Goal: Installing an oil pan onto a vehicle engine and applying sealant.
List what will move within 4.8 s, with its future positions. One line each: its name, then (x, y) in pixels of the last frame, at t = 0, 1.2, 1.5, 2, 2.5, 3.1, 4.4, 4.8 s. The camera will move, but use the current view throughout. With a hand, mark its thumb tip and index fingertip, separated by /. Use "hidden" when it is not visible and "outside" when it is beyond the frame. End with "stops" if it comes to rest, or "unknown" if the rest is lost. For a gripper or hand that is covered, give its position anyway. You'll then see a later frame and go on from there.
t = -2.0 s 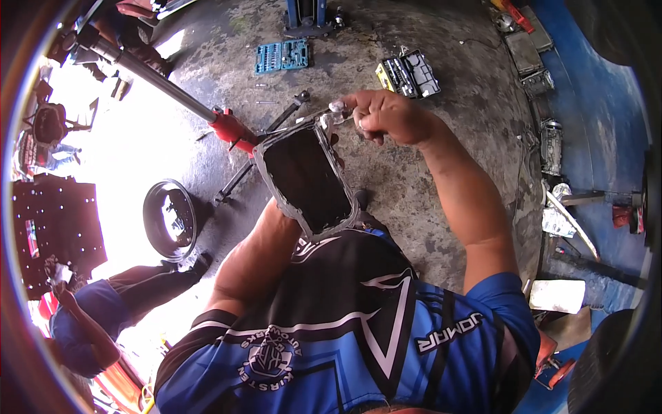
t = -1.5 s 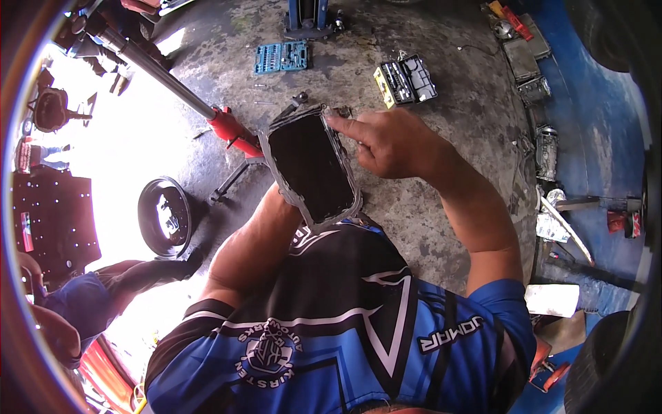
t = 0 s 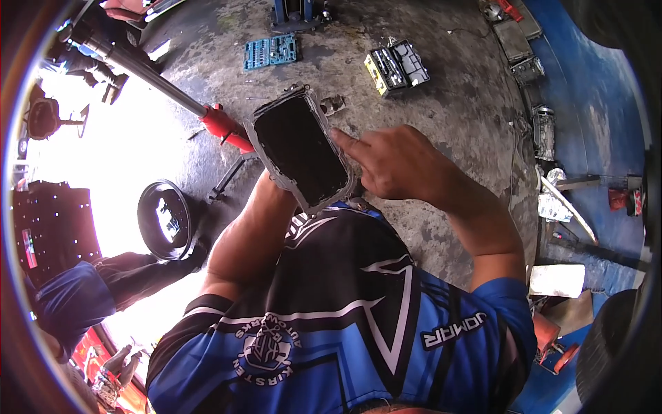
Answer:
crumpled sealant tube: hidden hidden hidden hidden hidden (324, 96) (296, 93) (298, 95)
left hand: (322, 136)/(326, 123) (327, 141)/(328, 126) (327, 146)/(327, 129) (323, 139)/(322, 123) (315, 130)/(325, 119) (310, 117)/(324, 110) (319, 120)/(330, 108) (312, 108)/(327, 99)
right hand: (370, 168)/(340, 135) (375, 160)/(334, 127) (358, 118)/(319, 89) (377, 181)/(338, 150) (376, 165)/(333, 139) (357, 95)/(337, 80) (334, 129)/(323, 90) (313, 139)/(310, 89)

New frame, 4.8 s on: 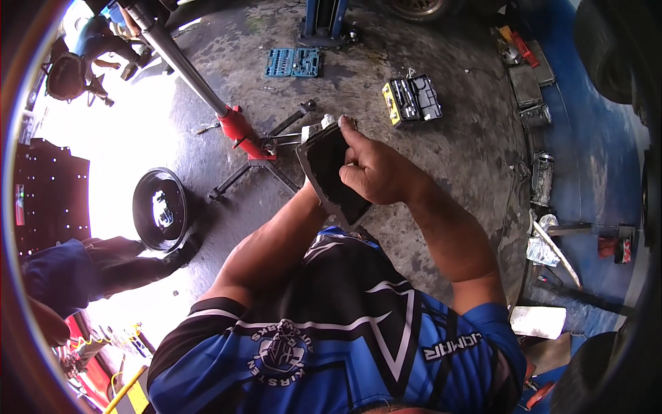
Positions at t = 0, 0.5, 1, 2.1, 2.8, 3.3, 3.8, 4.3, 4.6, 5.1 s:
black oil pan with gray sealant rim: (331, 172) (329, 155) (325, 170) (331, 180) (328, 179) (325, 177) (324, 173) (319, 162) (321, 163) (312, 134)
crumpled sealant tube: (328, 120) (323, 118) (328, 114) (335, 115) (338, 114) (337, 112) (335, 109) (327, 99) (330, 100) hidden
left hand: (340, 135)/(355, 128) (330, 142)/(345, 134) (330, 137)/(345, 130) (325, 143)/(338, 136) (328, 140)/(341, 134) (328, 145)/(340, 139) (329, 152)/(340, 146) (327, 140)/(336, 135) (330, 139)/(339, 134) (324, 125)/(332, 120)
right hand: (345, 170)/(346, 119) (320, 197)/(309, 139) (338, 181)/(308, 128) (349, 164)/(323, 118) (347, 166)/(326, 120) (351, 166)/(328, 123) (383, 165)/(363, 121) (384, 186)/(361, 138) (374, 146)/(352, 98) (382, 201)/(359, 156)

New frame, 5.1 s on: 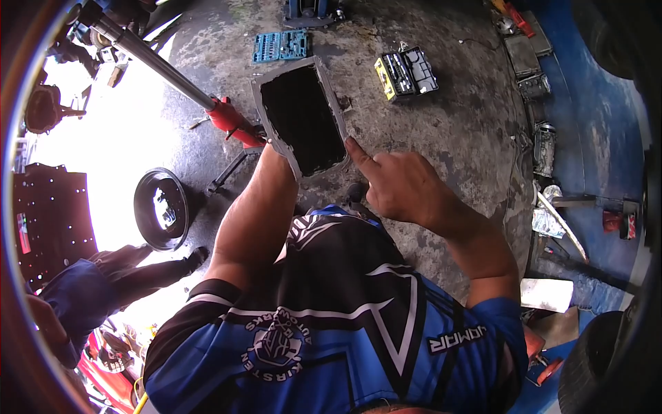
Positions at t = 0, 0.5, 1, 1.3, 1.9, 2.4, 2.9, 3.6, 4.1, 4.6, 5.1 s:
black oil pan with gray sealant rim: (302, 118) (309, 110) (314, 113) (312, 112) (317, 141) (313, 171) (317, 194) (278, 210) (264, 233) (282, 241) (290, 253)
crumpled sealant tube: hidden hidden hidden (304, 71) (313, 75) (332, 102) (337, 126) (282, 143) (247, 173) (239, 209) (240, 255)
left hand: (314, 107)/(322, 101) (327, 92)/(332, 87) (339, 96)/(341, 89) (332, 106)/(334, 97) (337, 120)/(337, 111) (335, 149)/(337, 136) (315, 140)/(335, 146) (279, 165)/(297, 177) (230, 194)/(243, 189) (228, 241)/(229, 229) (248, 280)/(239, 271)
right hand: (378, 183)/(351, 138) (348, 205)/(321, 163) (326, 188)/(297, 153) (313, 167)/(285, 127) (329, 117)/(299, 78) (361, 85)/(346, 69) (348, 110)/(319, 97) (290, 130)/(261, 127) (241, 161)/(228, 164) (229, 205)/(215, 211) (233, 272)/(230, 275)

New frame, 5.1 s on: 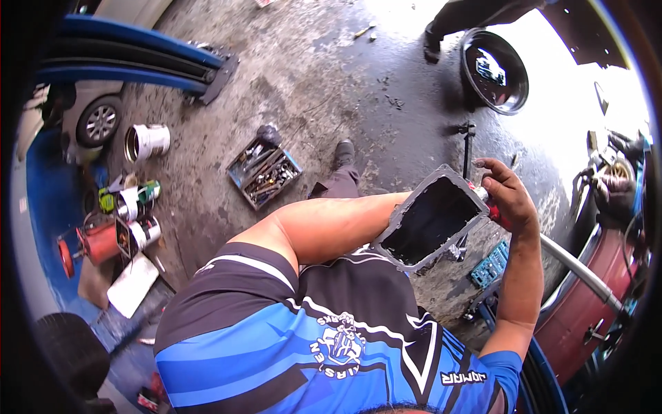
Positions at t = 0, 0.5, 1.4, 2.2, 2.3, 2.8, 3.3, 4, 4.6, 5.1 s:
black oil pan with gray sealant rim: (430, 218) (401, 212) (278, 240) (273, 192) (277, 199) (386, 227) (459, 225) (527, 183) (580, 228) (595, 243)
crumpled sealant tube: (480, 194) (437, 169) (292, 168) hidden hidden hidden hidden hidden hidden hidden
left hand: (442, 149)/(460, 158) (384, 156)/(403, 159) (270, 207)/(283, 203) (341, 120)/(374, 130) (454, 139)/(486, 167) (522, 237)/(526, 269) (525, 219)/(529, 245) (544, 165)/(546, 191) (591, 210)/(593, 232) (599, 224)/(604, 243)
right hand: (484, 182)/(476, 161) (431, 156)/(424, 139) (296, 161)/(303, 146) (336, 212)/(322, 205) (340, 200)/(319, 196) (433, 253)/(446, 234) unknown

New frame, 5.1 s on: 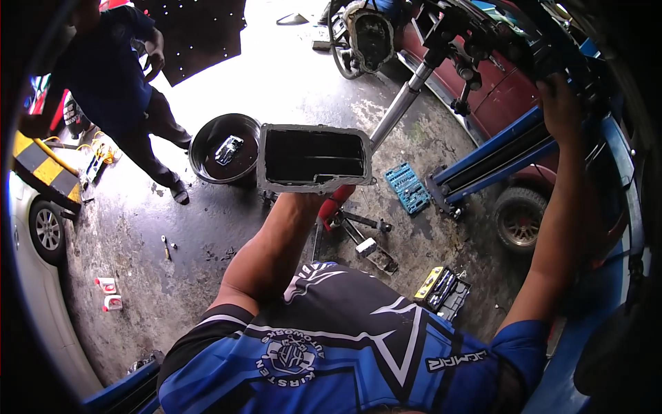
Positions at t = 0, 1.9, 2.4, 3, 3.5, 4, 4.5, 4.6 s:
black oil pan with gray sealant rim: (314, 158) (353, 161) (372, 142) (363, 91) (363, 88) outside outside outside
left hand: (295, 153)/(317, 141) (341, 158)/(366, 145) (354, 130)/(377, 126) (380, 131)/(378, 95) (365, 139)/(363, 60) (417, 83)/outside (343, 8)/outside (302, 21)/outside
right hand: (539, 79)/(544, 84) (398, 205)/(428, 134) (420, 174)/(442, 117) (422, 142)/(450, 94) (430, 155)/(453, 86) (451, 169)/(480, 88) (442, 149)/(517, 108) (449, 152)/(522, 110)

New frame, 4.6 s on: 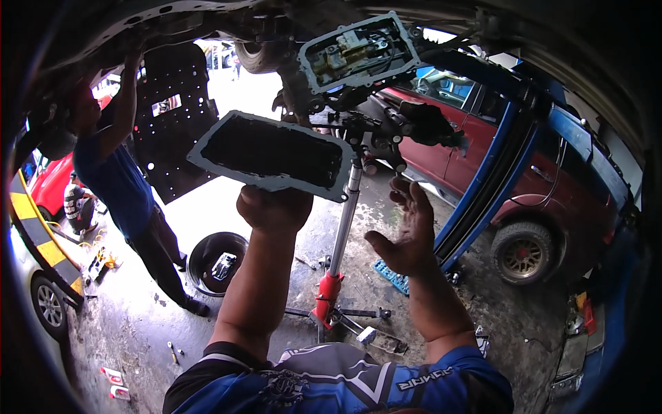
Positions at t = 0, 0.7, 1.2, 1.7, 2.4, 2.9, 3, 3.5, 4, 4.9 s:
black oil pan with gray sealant rim: (272, 154) (364, 31) (365, 33) (378, 43) (379, 46) (384, 47) (384, 47) (372, 51) (364, 52) (362, 54)
left hand: (229, 188)/(261, 122) (332, 75)/outside (337, 63)/outside (355, 83)/(358, 11) (353, 84)/(359, 14) (356, 83)/(355, 24) (356, 83)/(356, 22) (358, 81)/(351, 5) (350, 84)/(345, 12) (333, 89)/(326, 32)
right hand: (365, 239)/(412, 181) (442, 140)/(488, 84) (424, 107)/(449, 57) (409, 93)/(431, 54) (402, 85)/(427, 49) (406, 83)/(429, 42) (405, 82)/(425, 34) (390, 72)/(358, 3) (389, 71)/outside (381, 134)/(369, 118)

